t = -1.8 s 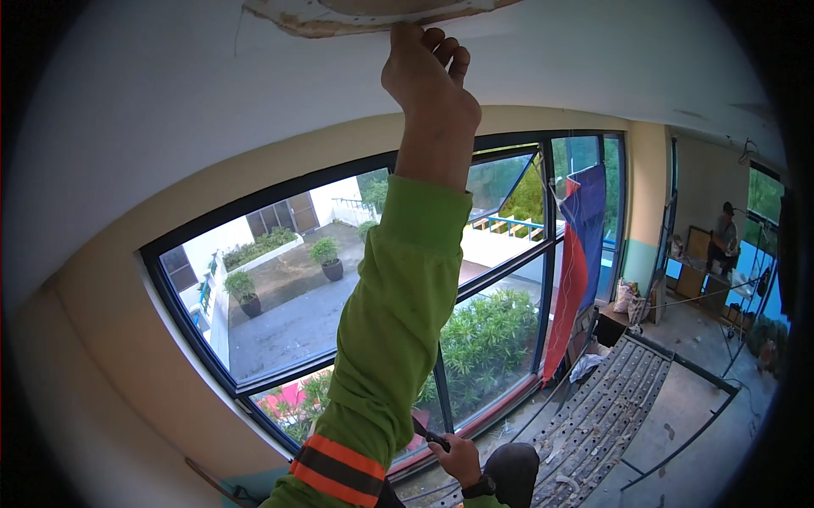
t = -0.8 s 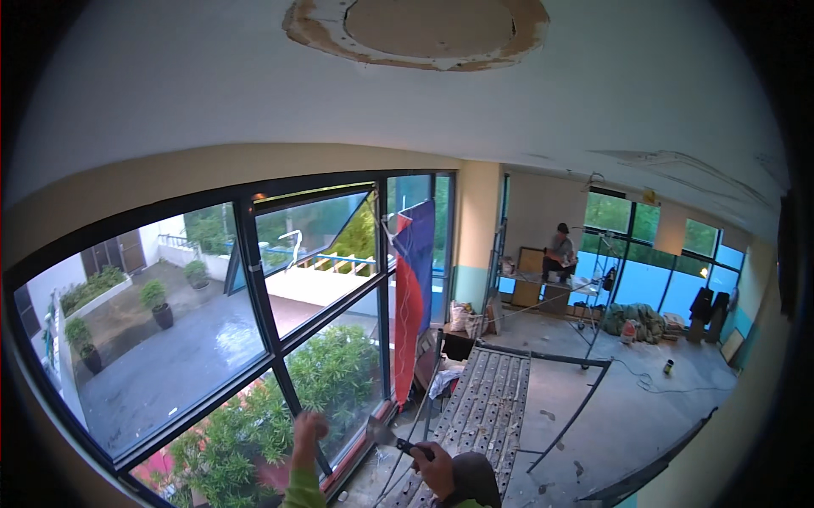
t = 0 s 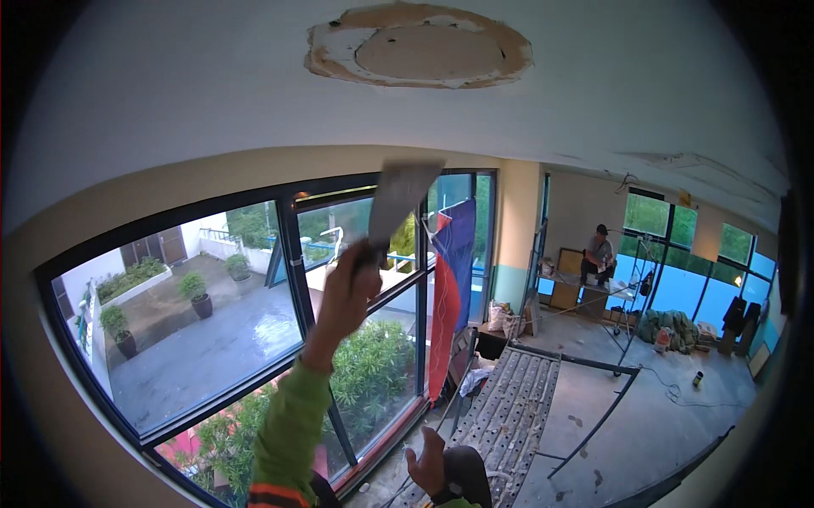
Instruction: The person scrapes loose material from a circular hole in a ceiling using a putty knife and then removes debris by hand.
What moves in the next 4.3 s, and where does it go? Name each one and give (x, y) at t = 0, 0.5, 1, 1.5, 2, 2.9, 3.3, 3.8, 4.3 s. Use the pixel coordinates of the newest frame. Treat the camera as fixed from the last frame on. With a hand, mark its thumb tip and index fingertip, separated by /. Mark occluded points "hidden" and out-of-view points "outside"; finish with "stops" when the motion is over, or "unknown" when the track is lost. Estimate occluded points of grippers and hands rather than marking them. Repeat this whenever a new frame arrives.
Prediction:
putty knife with black handle: (387, 226) (398, 89) (384, 90) (409, 82) (387, 109) (421, 74) (427, 72) (375, 89) (432, 73)
left hand: (369, 268)/(371, 243) (374, 121)/(376, 102) (357, 124)/(357, 107) (376, 109)/(375, 90) (357, 131)/(356, 113) (374, 102)/(372, 80) (387, 98)/(386, 75) (339, 115)/(337, 96) (386, 98)/(381, 76)
right hand: (407, 451)/(426, 427) (398, 457)/(410, 436) (396, 459)/(407, 439) (398, 460)/(409, 439) (395, 461)/(407, 440) (395, 461)/(406, 440) (392, 461)/(403, 440) stops

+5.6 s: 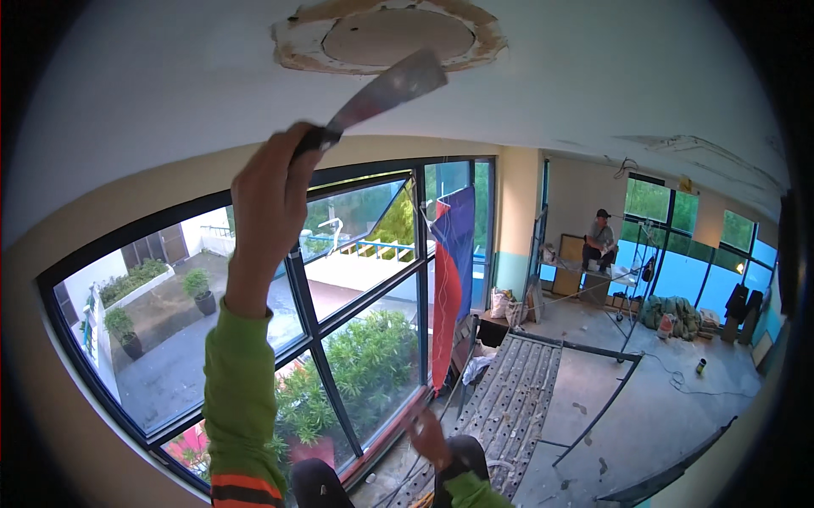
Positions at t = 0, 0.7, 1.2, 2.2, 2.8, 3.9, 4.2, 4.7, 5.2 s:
putty knife with black handle: (356, 112) (340, 387) (318, 393) (335, 380) (431, 388) (413, 67) (428, 54) (411, 61) (415, 74)
small flake of ceiling plaster: (501, 43) (513, 63) (504, 70) hidden hidden hidden hidden hidden hidden
left hand: (313, 152)/(310, 129) (334, 402)/(341, 405) (315, 407)/(323, 411) (346, 393)/(351, 390) (422, 387)/(446, 384) (371, 347)/(387, 343) (326, 329)/(348, 317) (359, 344)/(376, 330) (362, 335)/(376, 325)
right hand: (405, 422)/(411, 408) (513, 79)/(515, 63) (492, 96)/(501, 88) (391, 384)/(390, 360) (433, 413)/(406, 405) (334, 123)/(333, 115) (345, 115)/(339, 99) (330, 118)/(329, 108) (337, 127)/(337, 118)

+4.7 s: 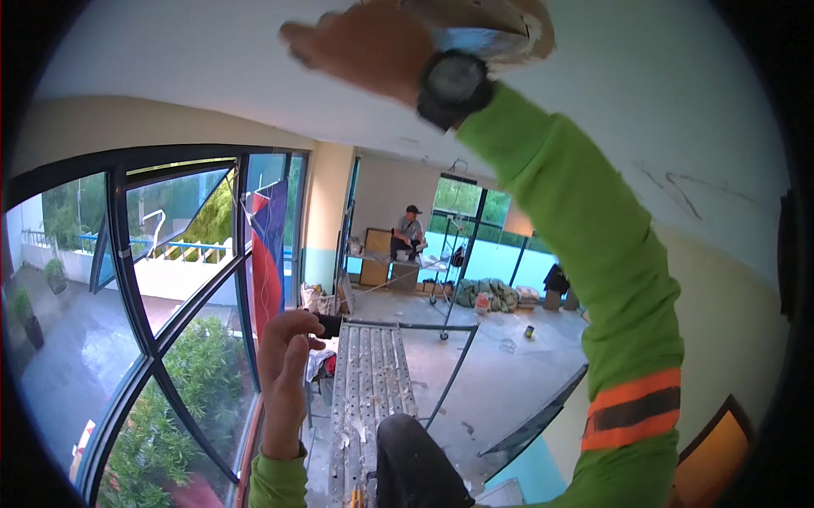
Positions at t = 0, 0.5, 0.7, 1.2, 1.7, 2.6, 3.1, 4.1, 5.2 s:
putty knife with black handle: (443, 39) (432, 50) (480, 51) (336, 330) (275, 386) (254, 426) (247, 427) (264, 438) (305, 432)
left hand: (302, 340)/(307, 321) (290, 330)/(298, 316) (293, 332)/(298, 316) (277, 357)/(274, 345) (285, 405)/(282, 400) (267, 438)/(256, 420) (244, 423)/(250, 411) (262, 430)/(273, 426) (315, 449)/(310, 439)
right hand: (309, 51)/(312, 40) (308, 65)/(312, 55) (348, 50)/(359, 46) (222, 375)/(242, 361) (339, 412)/(349, 387) (317, 451)/(318, 438) (317, 450)/(320, 442) (321, 450)/(318, 440) (293, 436)/(291, 440)

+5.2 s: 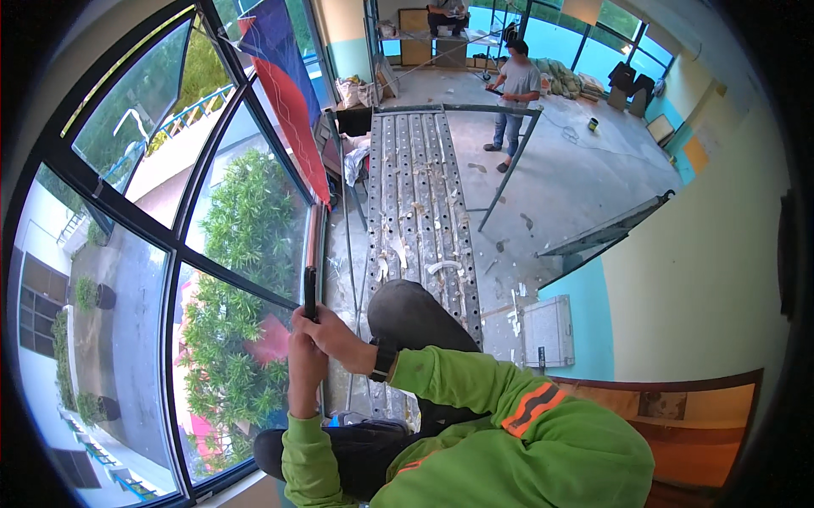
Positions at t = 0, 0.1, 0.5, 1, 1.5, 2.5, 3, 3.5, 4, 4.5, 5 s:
left hand: (324, 326)/(318, 312) (321, 328)/(315, 312) (325, 324)/(318, 311) (331, 322)/(323, 309) (329, 318)/(321, 307) (332, 324)/(324, 317) (322, 326)/(316, 314) (300, 316)/(304, 312) (324, 324)/(316, 316) (321, 325)/(317, 314) (315, 321)/(311, 311)

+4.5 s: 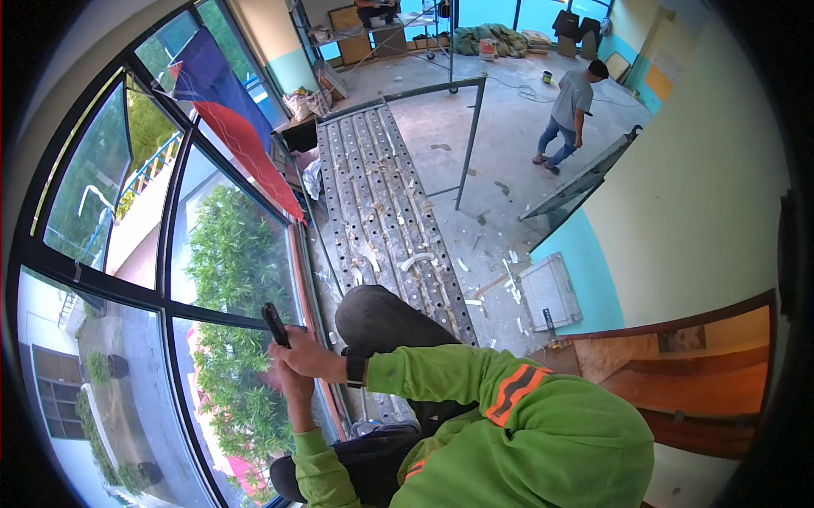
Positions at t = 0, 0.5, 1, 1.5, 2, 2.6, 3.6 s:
putty knife with black handle: (279, 334) (277, 335) (278, 329) (310, 304) (299, 336) hidden hidden
left hand: (303, 351)/(297, 341) (295, 349)/(290, 340) (299, 347)/(294, 337) (309, 330)/(310, 327) (300, 343)/(296, 335) (271, 323)/(235, 315) (314, 293)/(288, 277)
right hand: (270, 347)/(278, 344) (269, 348)/(278, 348) (271, 343)/(280, 340) (297, 321)/(295, 297) (318, 333)/(302, 320) unknown

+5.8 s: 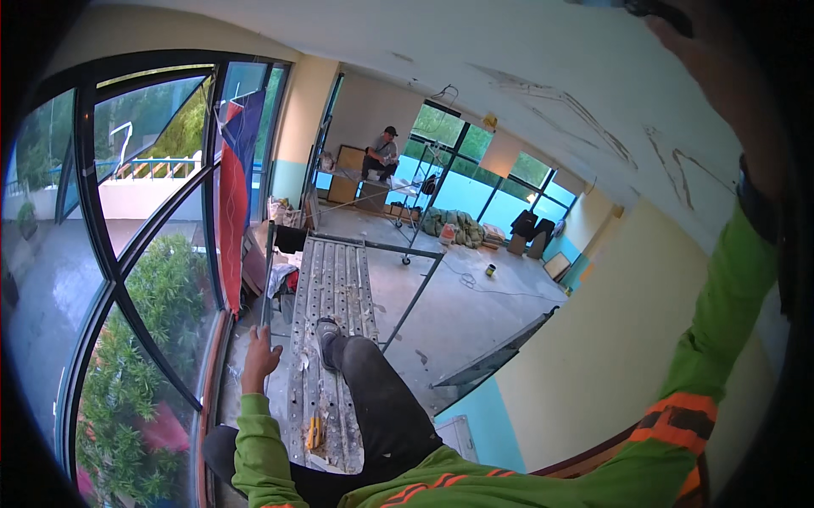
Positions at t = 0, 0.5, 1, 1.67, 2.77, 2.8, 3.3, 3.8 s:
putty knife with black handle: hidden (633, 13) (656, 27) (657, 28) (654, 36) (642, 32) (635, 34) (629, 30)

